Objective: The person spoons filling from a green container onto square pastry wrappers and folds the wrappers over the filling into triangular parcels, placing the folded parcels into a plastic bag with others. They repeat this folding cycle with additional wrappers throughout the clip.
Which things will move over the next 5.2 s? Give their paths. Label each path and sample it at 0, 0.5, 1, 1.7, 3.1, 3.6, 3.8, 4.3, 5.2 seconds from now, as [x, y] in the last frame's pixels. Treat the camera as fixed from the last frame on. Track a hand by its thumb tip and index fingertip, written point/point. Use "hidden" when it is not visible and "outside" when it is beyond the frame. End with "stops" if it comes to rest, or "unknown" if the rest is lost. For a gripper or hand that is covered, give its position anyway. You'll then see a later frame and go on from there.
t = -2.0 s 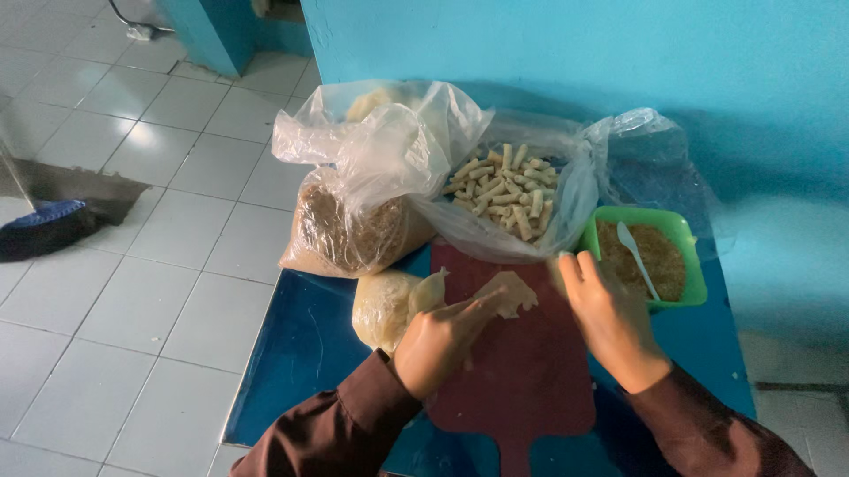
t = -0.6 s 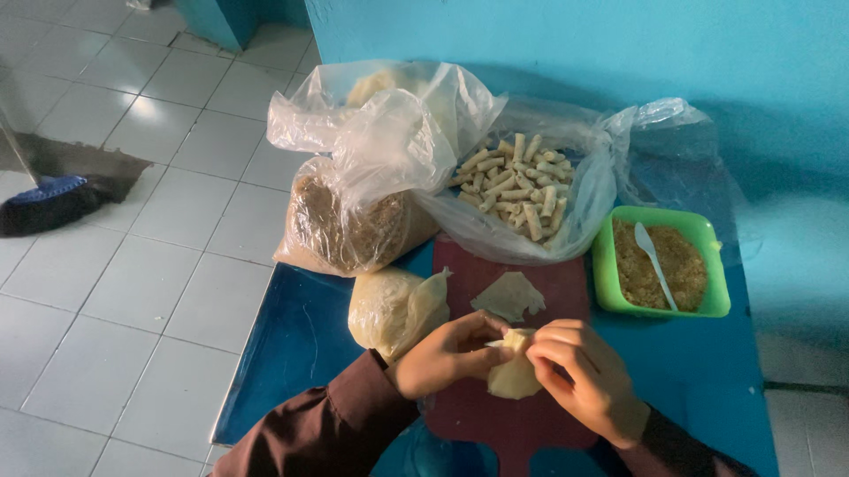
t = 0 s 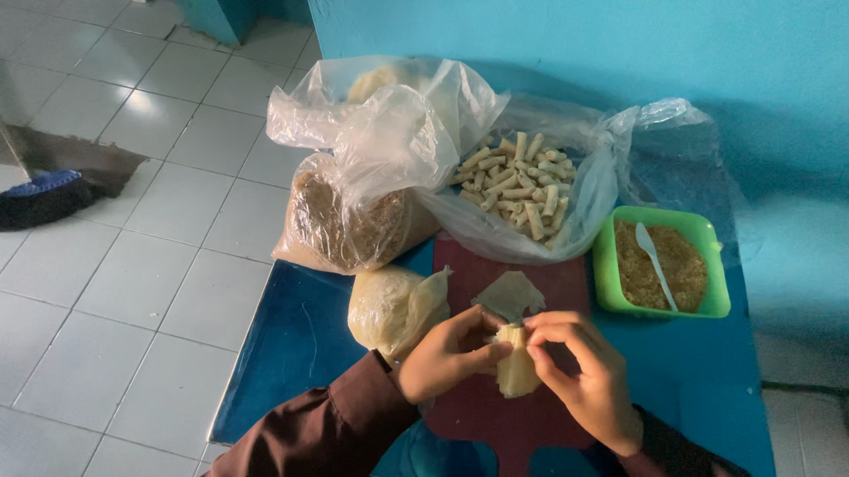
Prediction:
stack of pastry wrappers: [515, 362] [507, 331] [513, 327] [501, 357] hidden [455, 360] [456, 362] [458, 368] hidden
thin square pastry wrapper: hidden hidden hidden [565, 328] [518, 298] [515, 326] [511, 320] [515, 326] [511, 310]
left hand: [503, 350]/[506, 334] [496, 338]/[501, 310] [509, 365]/[510, 311] [485, 343]/[503, 326] [496, 303]/[511, 272] [484, 326]/[480, 293] [481, 319]/[475, 289] [489, 334]/[490, 314] [490, 320]/[477, 295]
right hand: [530, 350]/[535, 338] [513, 375]/[521, 352] [522, 361]/[526, 347] [606, 303]/[594, 290] [541, 303]/[539, 303] [531, 324]/[532, 326] [530, 321]/[534, 319] [529, 322]/[533, 307] [522, 301]/[521, 282]

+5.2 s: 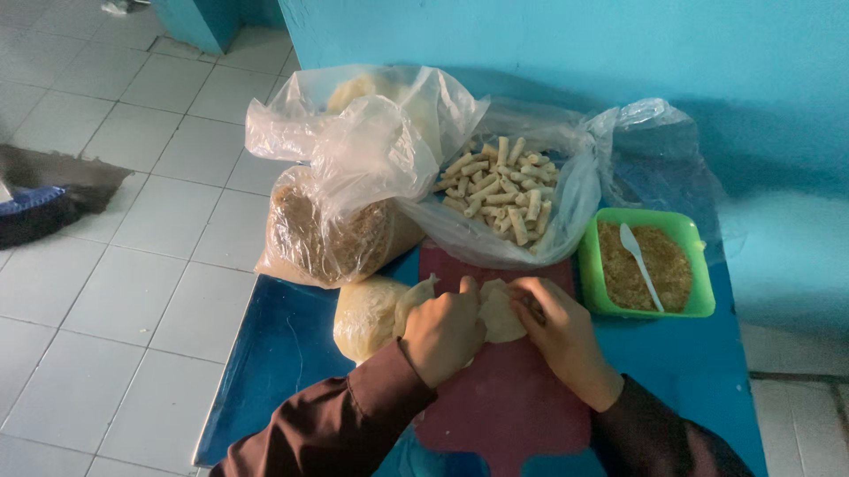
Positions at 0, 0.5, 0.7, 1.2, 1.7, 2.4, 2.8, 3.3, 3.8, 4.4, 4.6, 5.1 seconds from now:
stack of pastry wrappers: hidden hidden hidden hidden hidden [519, 334] [512, 352] [511, 350] [506, 352] [505, 342] [496, 333] [466, 375]
thin square pastry wrapper: [500, 315] [498, 316] [499, 315] [500, 315] [502, 312] [497, 296] stops
thin square pastry wrapper: hidden hidden hidden hidden hidden hidden hidden hidden hidden [522, 356] [537, 335] [576, 330]
left hand: [481, 325]/[468, 300] [481, 321]/[462, 299] [469, 319]/[462, 300] [460, 308]/[460, 300] [462, 301]/[460, 293] [519, 344]/[503, 323] [503, 353]/[496, 349] [508, 369]/[494, 345] [512, 364]/[501, 338] [504, 346]/[493, 328] [485, 319]/[482, 312] [464, 309]/[512, 328]
right hand: [512, 305]/[510, 286] [511, 309]/[508, 298] [517, 305]/[518, 294] [524, 306]/[529, 301] [526, 305]/[534, 300] [536, 347]/[542, 306] [534, 354]/[532, 339] [527, 370]/[539, 350] [531, 366]/[533, 353] [549, 357]/[545, 353] [570, 354]/[565, 349] [598, 323]/[591, 316]

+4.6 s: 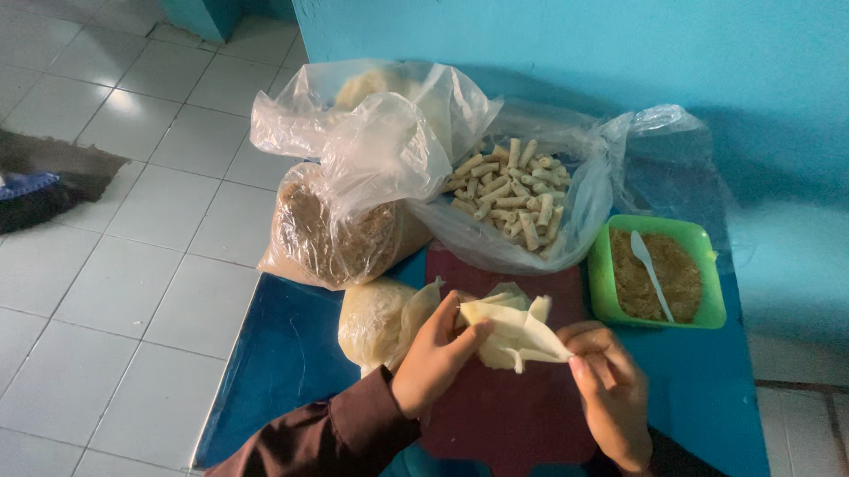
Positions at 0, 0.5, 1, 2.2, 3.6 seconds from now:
stack of pastry wrappers: [499, 337] [469, 379] [471, 404] [477, 339] [478, 340]
thin square pastry wrapper: [540, 339] [580, 336] [526, 383] [507, 330] [507, 330]
left hand: [489, 322]/[485, 315] [469, 313]/[517, 333] [505, 356]/[527, 360] [487, 343]/[467, 299] [489, 345]/[476, 317]
right hand: [573, 359]/[568, 354] [603, 329]/[595, 322] [540, 366]/[532, 355] [538, 351]/[548, 338] [540, 349]/[532, 323]

